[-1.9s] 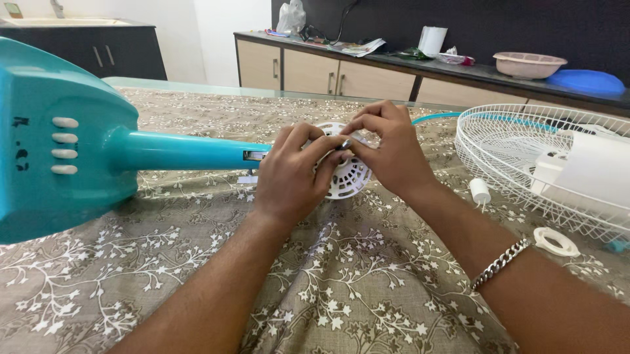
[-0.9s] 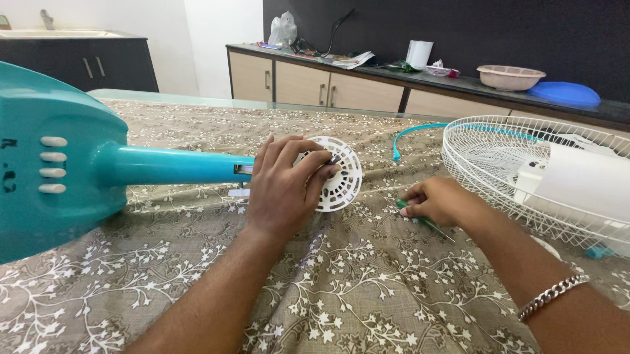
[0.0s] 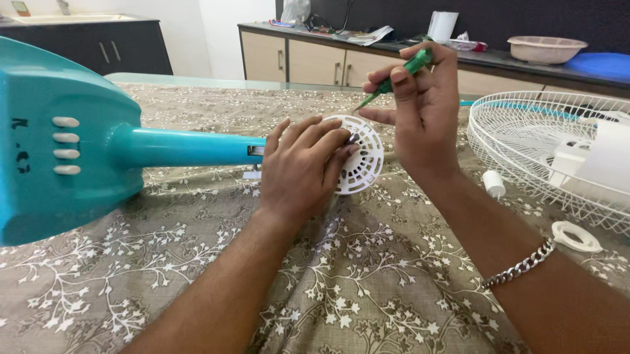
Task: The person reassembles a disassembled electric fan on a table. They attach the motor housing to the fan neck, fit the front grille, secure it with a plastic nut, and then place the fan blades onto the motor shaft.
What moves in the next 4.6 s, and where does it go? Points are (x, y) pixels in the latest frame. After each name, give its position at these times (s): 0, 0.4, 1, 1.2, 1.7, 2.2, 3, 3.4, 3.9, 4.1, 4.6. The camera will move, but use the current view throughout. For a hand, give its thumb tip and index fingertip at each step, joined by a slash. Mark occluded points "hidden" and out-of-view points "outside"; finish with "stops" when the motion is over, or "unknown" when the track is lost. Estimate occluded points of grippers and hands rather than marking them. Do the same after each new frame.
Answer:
green screwdriver: (396, 78) (372, 97) (360, 101) (358, 102) (353, 104) (349, 104) (400, 160) (395, 161) (398, 158) (404, 154) (400, 169)
right hand: (400, 72)/(406, 55) (373, 91)/(376, 74) (362, 97)/(355, 57) (354, 95)/(349, 62) (352, 99)/(345, 70) (345, 104)/(345, 77) (371, 150)/(386, 148) (365, 154)/(379, 149) (368, 150)/(379, 152) (382, 139)/(383, 150) (366, 164)/(379, 162)

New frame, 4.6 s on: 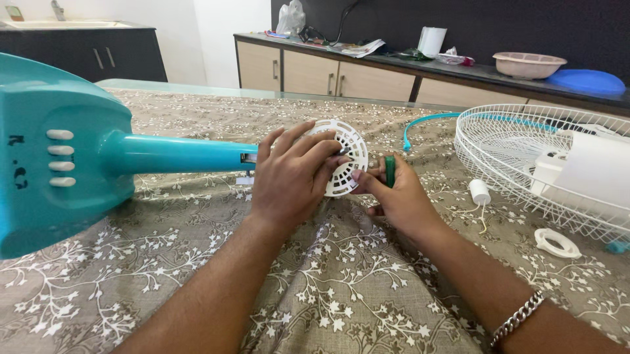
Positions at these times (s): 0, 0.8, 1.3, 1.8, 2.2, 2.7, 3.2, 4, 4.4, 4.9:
green screwdriver: (390, 178) (394, 178) (441, 151) (437, 187) (428, 191) (426, 163) (384, 155) (381, 156) (375, 158) (373, 164)
right hand: (357, 173)/(370, 171) (359, 170)/(376, 173) (420, 131)/(422, 148) (413, 205)/(408, 193) (409, 209)/(407, 201) (397, 167)/(393, 167) (355, 161)/(352, 162) (353, 161)/(357, 157) stops

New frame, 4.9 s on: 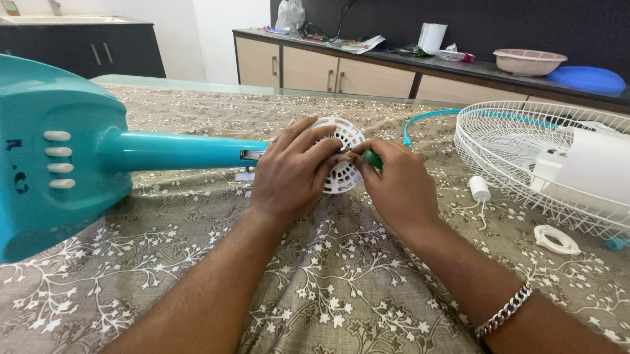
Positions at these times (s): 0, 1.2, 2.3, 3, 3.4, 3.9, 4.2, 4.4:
green screwdriver: (374, 160) (375, 166) (372, 169) (393, 159) (408, 124) (392, 143) (387, 146) (386, 145)
right hand: (354, 159)/(358, 154) (349, 164)/(353, 154) (349, 166)/(352, 151) (372, 145)/(375, 147) (408, 127)/(403, 132) (383, 146)/(391, 137) (378, 150)/(388, 139) (378, 151)/(386, 140)

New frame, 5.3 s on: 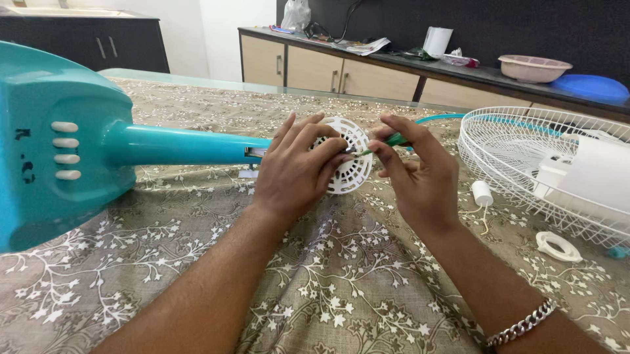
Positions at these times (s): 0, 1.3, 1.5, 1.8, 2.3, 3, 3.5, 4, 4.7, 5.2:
right hand: (376, 148)/(384, 113) (377, 153)/(377, 123) (374, 150)/(383, 116) (381, 154)/(386, 114) (377, 147)/(378, 114) (380, 148)/(381, 115) (376, 151)/(378, 115) (377, 144)/(378, 125) (374, 154)/(382, 139) (379, 138)/(393, 118)

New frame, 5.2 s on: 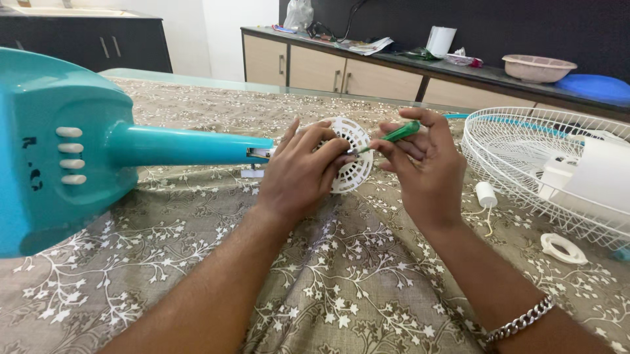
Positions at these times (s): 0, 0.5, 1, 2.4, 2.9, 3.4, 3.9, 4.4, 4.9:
green screwdriver: (390, 137) (379, 116) (377, 126) (360, 117) (351, 114) (355, 113) (353, 115) (361, 119) (349, 115)
right hand: (384, 141)/(397, 122) (369, 120)/(374, 108) (365, 126)/(377, 124) (353, 123)/(350, 83) (349, 120)/(340, 94) (347, 120)/(346, 90) (340, 124)/(339, 100) (364, 127)/(361, 93) (346, 122)/(342, 101)

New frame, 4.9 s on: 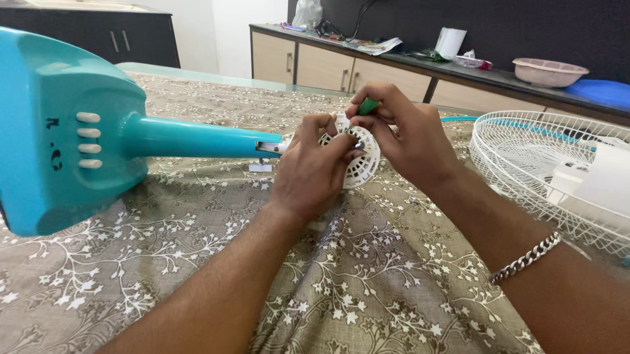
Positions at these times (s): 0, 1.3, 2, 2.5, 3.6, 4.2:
green screwdriver: (363, 110) (402, 164) (468, 181) (431, 198) (385, 156) (371, 157)
teal fan base with neck: (117, 139) (121, 158) (118, 139) (116, 146) (118, 159) (117, 157)
left hand: (359, 150)/(350, 146) (352, 141)/(350, 131) (351, 130)/(347, 122) (355, 135)/(347, 128) (352, 143)/(349, 136) (351, 143)/(349, 136)
right hand: (360, 118)/(357, 96) (358, 185)/(386, 157) (444, 183)/(446, 179) (419, 205)/(416, 199) (358, 164)/(352, 159) (348, 165)/(342, 165)

